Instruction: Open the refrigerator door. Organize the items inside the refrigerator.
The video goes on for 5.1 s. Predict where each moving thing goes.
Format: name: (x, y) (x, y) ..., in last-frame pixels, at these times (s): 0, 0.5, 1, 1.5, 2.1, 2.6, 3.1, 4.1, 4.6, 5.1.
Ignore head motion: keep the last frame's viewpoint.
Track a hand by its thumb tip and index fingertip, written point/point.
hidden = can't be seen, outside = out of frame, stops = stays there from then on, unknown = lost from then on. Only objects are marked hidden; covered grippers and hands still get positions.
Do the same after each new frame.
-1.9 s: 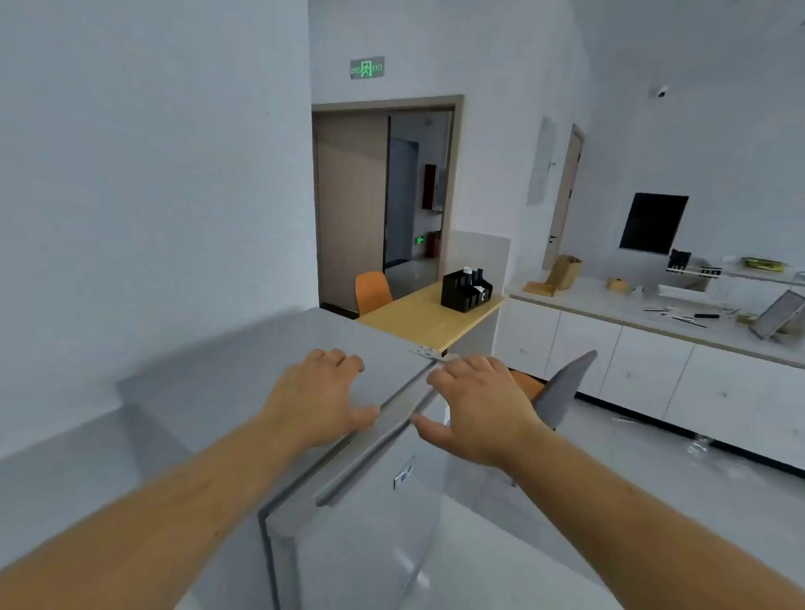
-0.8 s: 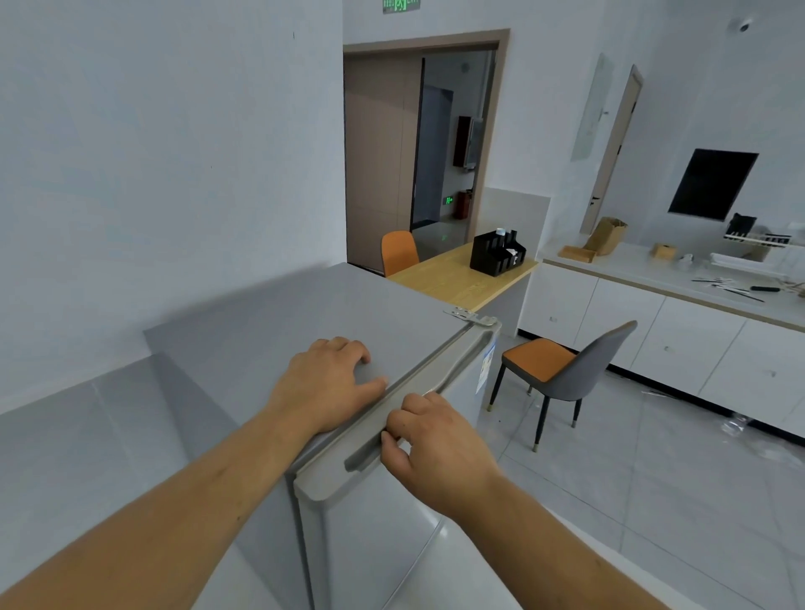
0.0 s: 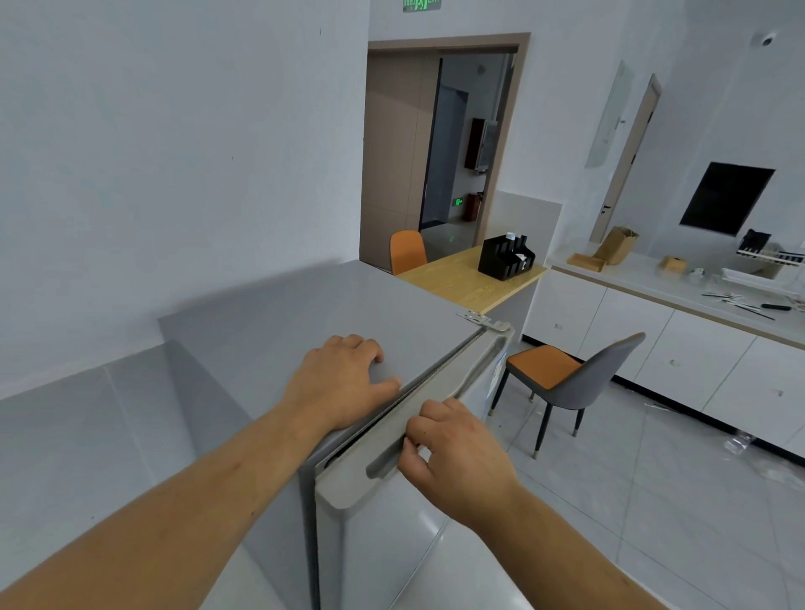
grey mini fridge door: (409, 497) (409, 501) (418, 508) (465, 508) (511, 507) (546, 499) (564, 492) (576, 488) (594, 488) (609, 470)
left hand: (397, 376)/(379, 357) (400, 375)/(380, 359) (398, 376)/(380, 359) (410, 385)/(392, 366) (400, 387)/(398, 372) (400, 388)/(400, 369) (400, 386)/(400, 365) (401, 387)/(400, 365) (448, 457)/(440, 452) (416, 485)/(392, 451)
right hand: (405, 436)/(411, 453) (386, 397)/(400, 387) (395, 421)/(436, 381) (470, 446)/(491, 424) (567, 468)/(570, 448) (630, 469)/(635, 443) (651, 460)/(656, 426) (678, 442)/(679, 412) (643, 443)/(652, 414) (416, 474)/(419, 463)

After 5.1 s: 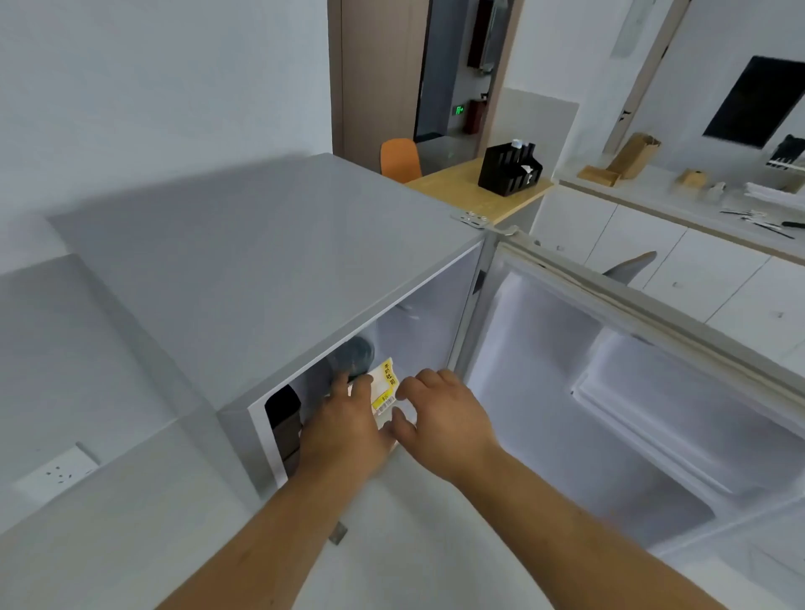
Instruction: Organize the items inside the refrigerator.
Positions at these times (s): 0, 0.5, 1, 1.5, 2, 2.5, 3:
white box with yellow label: (381, 392) (368, 393) (399, 397) (389, 345) (382, 347) stops
clear plastic dome lid: (352, 355) (352, 355) (352, 355) (352, 355) (352, 355) (357, 355) (372, 416)
left hand: (395, 418)/(368, 380) (382, 419)/(356, 392) (420, 415)/(379, 391) (423, 365)/(382, 354) (354, 398)/(359, 387) (350, 365)/(336, 361) (363, 423)/(353, 418)
right hand: (394, 406)/(398, 394) (360, 391)/(362, 411) (397, 373)/(405, 387) (403, 330)/(396, 332) (396, 337)/(389, 330) (383, 354)/(377, 344) (393, 413)/(390, 402)

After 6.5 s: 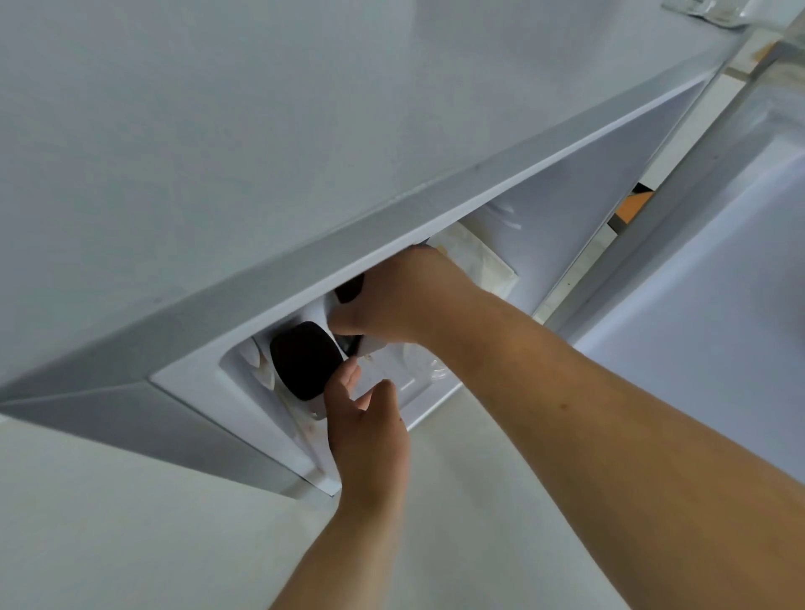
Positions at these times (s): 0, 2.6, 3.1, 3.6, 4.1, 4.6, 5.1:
dark brown lidded container: (352, 308) (388, 323) stops
dark brown lidded container: (307, 362) (317, 336) (326, 333) (337, 350) stops
clear plastic dome lid: (425, 365) (425, 365) (425, 365) (449, 361) (466, 359) (559, 397) (606, 460)
clear plastic dome lid: hidden (458, 336) (458, 336) (461, 344) (464, 352) (467, 359) (482, 408)
right hand: (334, 314)/(363, 280) (318, 375)/(298, 341) (319, 371)/(304, 352) (395, 349)/(391, 311) (449, 359)/(459, 309) (513, 405)/(533, 355) (542, 449)/(563, 394)

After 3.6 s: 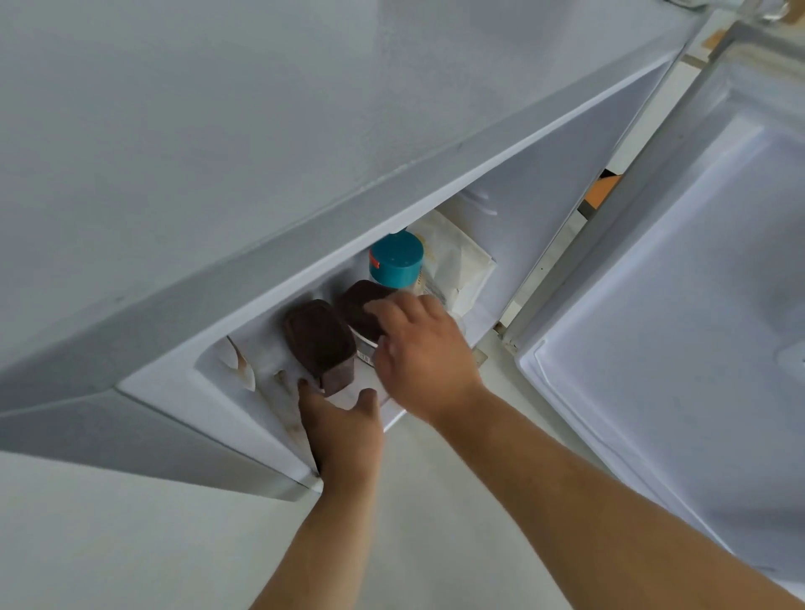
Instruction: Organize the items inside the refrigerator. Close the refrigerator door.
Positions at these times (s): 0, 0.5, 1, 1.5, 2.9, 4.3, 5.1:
clear plastic dome lid: (441, 348) (451, 347) (543, 378) (591, 436) hidden outside (149, 568)
clear plastic dome lid: (444, 333) (447, 340) (450, 347) (468, 394) outside (169, 542) (199, 507)
left hand: (366, 389)/(304, 377) (441, 393)/(414, 357) (463, 379)/(436, 312) (465, 416)/(452, 341) outside (199, 564)/(220, 465) (212, 528)/(244, 452)
right hand: (378, 341)/(372, 303) (432, 348)/(440, 298) (498, 389)/(514, 339) (528, 430)/(545, 375) outside (224, 584)/(253, 507) (226, 568)/(250, 505)

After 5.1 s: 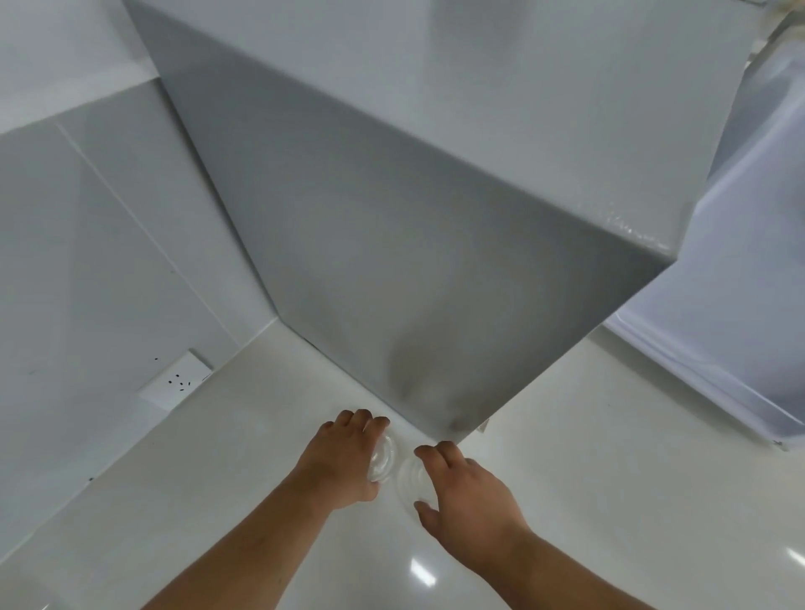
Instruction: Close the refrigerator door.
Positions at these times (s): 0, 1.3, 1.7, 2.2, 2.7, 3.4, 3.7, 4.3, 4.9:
grey mini fridge door: (736, 277) (736, 277) (736, 277) (736, 272) (696, 313) (664, 325) (642, 318) (599, 307) (560, 300)
left hand: (377, 481)/(383, 418) outside outside outside (782, 88)/(757, 57) (790, 83)/(755, 53) (792, 79)/(754, 47) (790, 76)/(751, 45) (781, 77)/(741, 46)
right hand: (419, 499)/(418, 450) outside unknown

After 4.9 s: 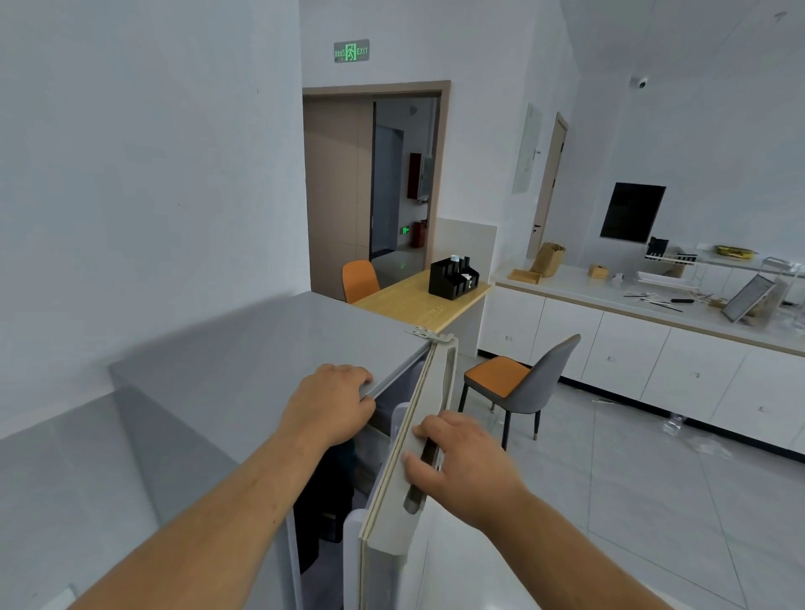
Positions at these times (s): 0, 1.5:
grey mini fridge door: (402, 503) (366, 503)
right hand: (403, 452)/(414, 439) (355, 433)/(374, 430)

